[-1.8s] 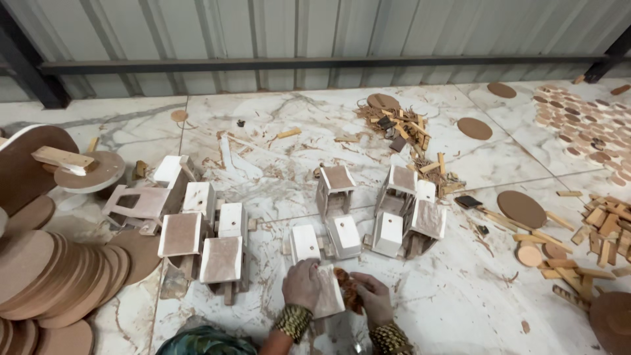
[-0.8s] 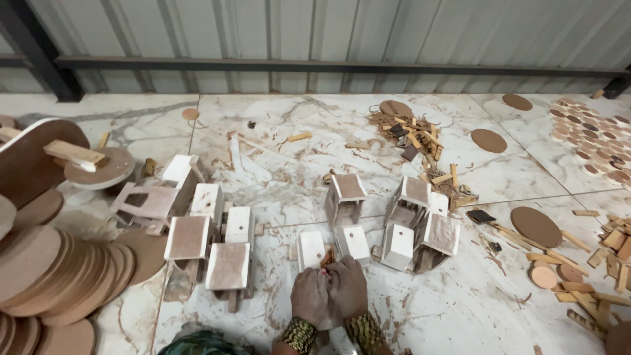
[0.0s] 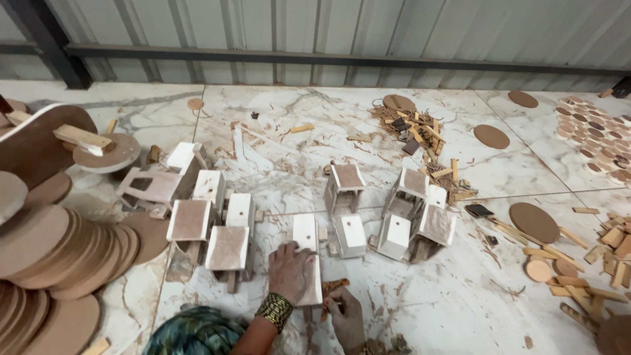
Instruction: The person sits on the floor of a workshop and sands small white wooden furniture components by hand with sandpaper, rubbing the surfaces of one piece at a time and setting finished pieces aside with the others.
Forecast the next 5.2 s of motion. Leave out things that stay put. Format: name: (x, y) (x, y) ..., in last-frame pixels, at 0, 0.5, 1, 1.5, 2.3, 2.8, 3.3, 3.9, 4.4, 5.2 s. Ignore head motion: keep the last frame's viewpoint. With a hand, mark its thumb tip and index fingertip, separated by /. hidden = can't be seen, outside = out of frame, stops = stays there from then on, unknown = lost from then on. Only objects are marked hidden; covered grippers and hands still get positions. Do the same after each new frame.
orange-brown sandpaper piece: (332, 289) (354, 294) (330, 279) (308, 287) (321, 225) (307, 228) (317, 230) (329, 236) (337, 279) (341, 294)
white and brown wooden toy truck body: (307, 262) (318, 286) (317, 285) (319, 290) (302, 290) (301, 283) (307, 296) (309, 288) (319, 286) (328, 295)
left hand: (313, 260)/(309, 252) (319, 299)/(302, 284) (311, 287)/(302, 293) (312, 294)/(302, 302) (287, 305)/(282, 306) (294, 302)/(289, 299) (300, 317)/(302, 312) (294, 304)/(292, 301) (307, 295)/(302, 291) (322, 299)/(315, 300)
right hand: (328, 301)/(329, 304) (353, 299)/(350, 289) (330, 300)/(329, 293) (327, 301)/(324, 297) (330, 238)/(328, 230) (317, 240)/(309, 230) (332, 234)/(324, 225) (332, 245)/(333, 240) (337, 291)/(335, 285) (344, 302)/(342, 297)

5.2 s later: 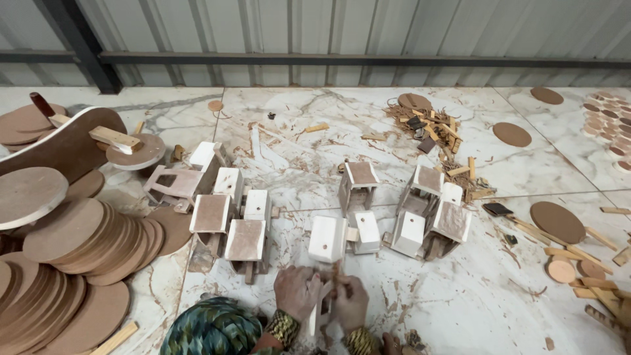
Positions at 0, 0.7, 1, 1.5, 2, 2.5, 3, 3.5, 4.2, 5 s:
orange-brown sandpaper piece: (337, 274) (333, 300) (345, 284) (396, 268) (393, 268) (395, 272) (383, 270) (371, 273) (385, 284) (410, 277)
white and brown wooden toy truck body: (323, 272) (318, 258) (319, 254) (341, 270) (346, 275) (344, 286) (342, 281) (339, 282) (341, 279) (351, 276)
left hand: (318, 275)/(312, 277) (314, 244)/(307, 252) (336, 250)/(317, 253) (360, 245)/(352, 260) (364, 293)/(356, 270) (372, 286)/(366, 278) (368, 271)/(366, 270) (363, 255)/(355, 244) (365, 264)/(356, 243) (357, 282)/(366, 269)
right hand: (339, 282)/(337, 277) (338, 296)/(337, 291) (350, 283)/(348, 278) (395, 270)/(395, 261) (400, 278)/(395, 273) (399, 277)/(400, 273) (385, 274)/(390, 262) (373, 287)/(372, 276) (380, 289)/(380, 285) (420, 277)/(416, 270)

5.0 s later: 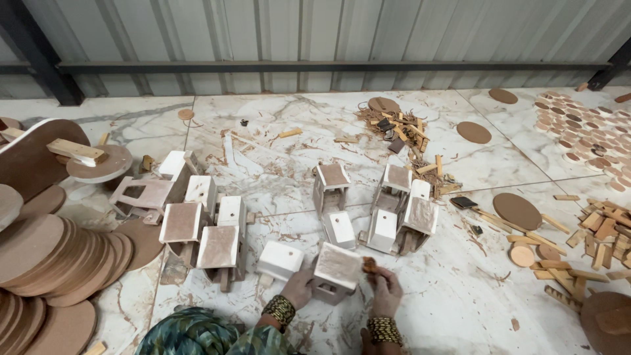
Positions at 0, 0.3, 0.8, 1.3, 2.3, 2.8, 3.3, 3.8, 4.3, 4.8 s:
orange-brown sandpaper piece: (369, 266) (359, 275) (340, 286) (346, 295) (310, 275) (291, 264) (278, 228) (268, 224) (291, 239) (297, 218)
white and brown wooden toy truck body: (313, 269) (313, 262) (310, 260) (315, 258) (283, 260) (263, 264) (270, 231) (268, 222) (273, 225) (281, 221)
left hand: (318, 274)/(328, 262) (327, 255)/(324, 249) (302, 236)/(307, 244) (312, 239)/(317, 252) (280, 244)/(281, 256) (270, 241)/(274, 244) (254, 208)/(276, 218) (256, 197)/(270, 205) (276, 215)/(267, 210) (278, 211)/(275, 209)
right hand: (378, 266)/(374, 260) (357, 271)/(354, 263) (341, 285)/(343, 278) (351, 289)/(349, 289) (284, 281)/(284, 283) (297, 266)/(296, 261) (281, 228)/(279, 225) (274, 224)/(271, 222) (296, 233)/(294, 232) (301, 217)/(296, 213)

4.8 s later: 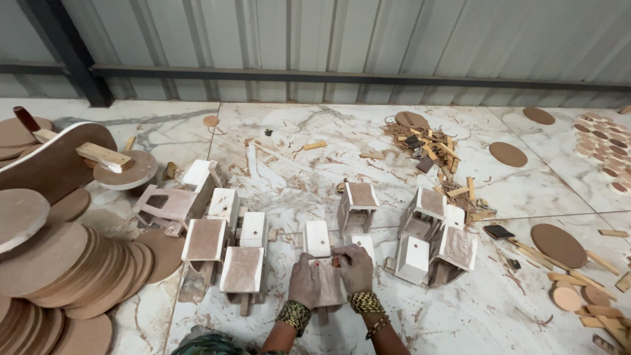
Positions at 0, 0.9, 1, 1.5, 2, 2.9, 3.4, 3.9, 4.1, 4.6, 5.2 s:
orange-brown sandpaper piece: (337, 261) (349, 297) (350, 299) (338, 299) (338, 324) (336, 271) (345, 261) (338, 261) (330, 284) (320, 331) (314, 306)
white and brown wooden toy truck body: (321, 266) (325, 268) (326, 267) (325, 271) (321, 288) (309, 314) (309, 308) (305, 301) (307, 302) (305, 309) (306, 303)
left hand: (320, 255)/(315, 251) (332, 263)/(325, 255) (336, 265)/(325, 257) (329, 267)/(320, 263) (338, 308)/(309, 281) (302, 333)/(292, 301) (296, 323)/(286, 291) (296, 318)/(283, 287) (297, 318)/(280, 288) (296, 314)/(277, 301) (301, 310)/(280, 300)
right hand: (341, 261)/(336, 254) (352, 306)/(351, 296) (355, 310)/(355, 296) (342, 305)/(340, 299) (342, 321)/(339, 317) (342, 271)/(342, 267) (347, 268)/(344, 262) (338, 264)/(340, 249) (332, 288)/(330, 274) (315, 335)/(316, 330) (316, 318)/(315, 312)

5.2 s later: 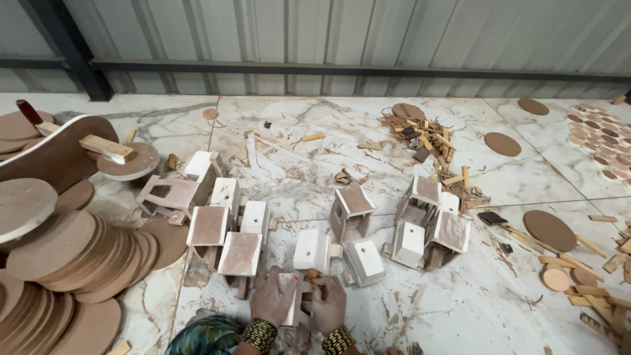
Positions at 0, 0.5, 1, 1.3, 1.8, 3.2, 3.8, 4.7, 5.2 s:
orange-brown sandpaper piece: (313, 275) (378, 245) (375, 221) (378, 214) (372, 222) (321, 259) (313, 256) (325, 245) (318, 252)
white and brown wooden toy truck body: (305, 277) (299, 251) (338, 217) (349, 210) stops
white and brown wooden toy truck body: (246, 245) (246, 245) (246, 245) (246, 245) (251, 238) (318, 257) stops
white and brown wooden toy truck body: (355, 232) (364, 231) (378, 208) (385, 205) (381, 209) (380, 216) stops
left hand: (300, 278)/(280, 271) (316, 256)/(289, 252) (371, 208)/(341, 198) (357, 199)/(324, 179) (274, 240)/(254, 221) (312, 246)/(316, 243) (305, 243)/(312, 243) (315, 247)/(316, 243) (293, 238)/(312, 241)
right hand: (314, 286)/(313, 281) (372, 261)/(376, 248) (374, 230)/(377, 220) (374, 219)/(379, 213) (369, 228)/(372, 221) (330, 273)/(325, 258) (320, 267)/(320, 263) (324, 255)/(327, 248) (321, 266)/(319, 256)

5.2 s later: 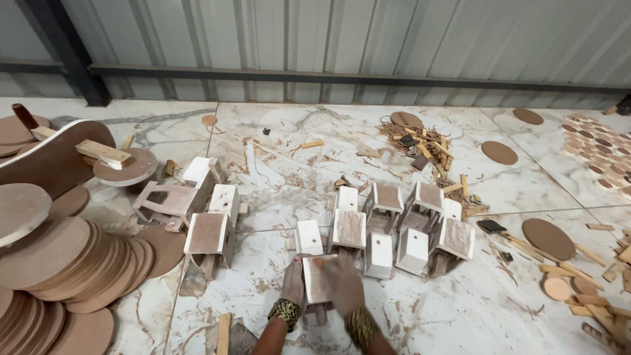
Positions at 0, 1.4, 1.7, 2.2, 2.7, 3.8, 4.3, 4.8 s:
orange-brown sandpaper piece: (321, 262) (317, 266) (321, 242) (308, 281) (300, 230) (303, 234) (292, 280) (290, 272)
white and brown wooden toy truck body: (315, 266) (304, 251) (303, 249) (295, 266) (292, 273) (284, 268) (280, 277) (277, 275)
left hand: (296, 248)/(316, 252) (303, 238)/(300, 245) (310, 246)/(301, 246) (295, 251)/(286, 270) (283, 256)/(278, 272) (271, 254)/(268, 266) (266, 260)/(263, 272) (260, 258)/(259, 274)
right hand: (325, 278)/(323, 267) (325, 270)/(324, 266) (326, 245)/(325, 241) (306, 285)/(307, 283) (308, 235)/(305, 230) (305, 236)/(303, 230) (290, 289)/(292, 285) (293, 277)/(292, 274)

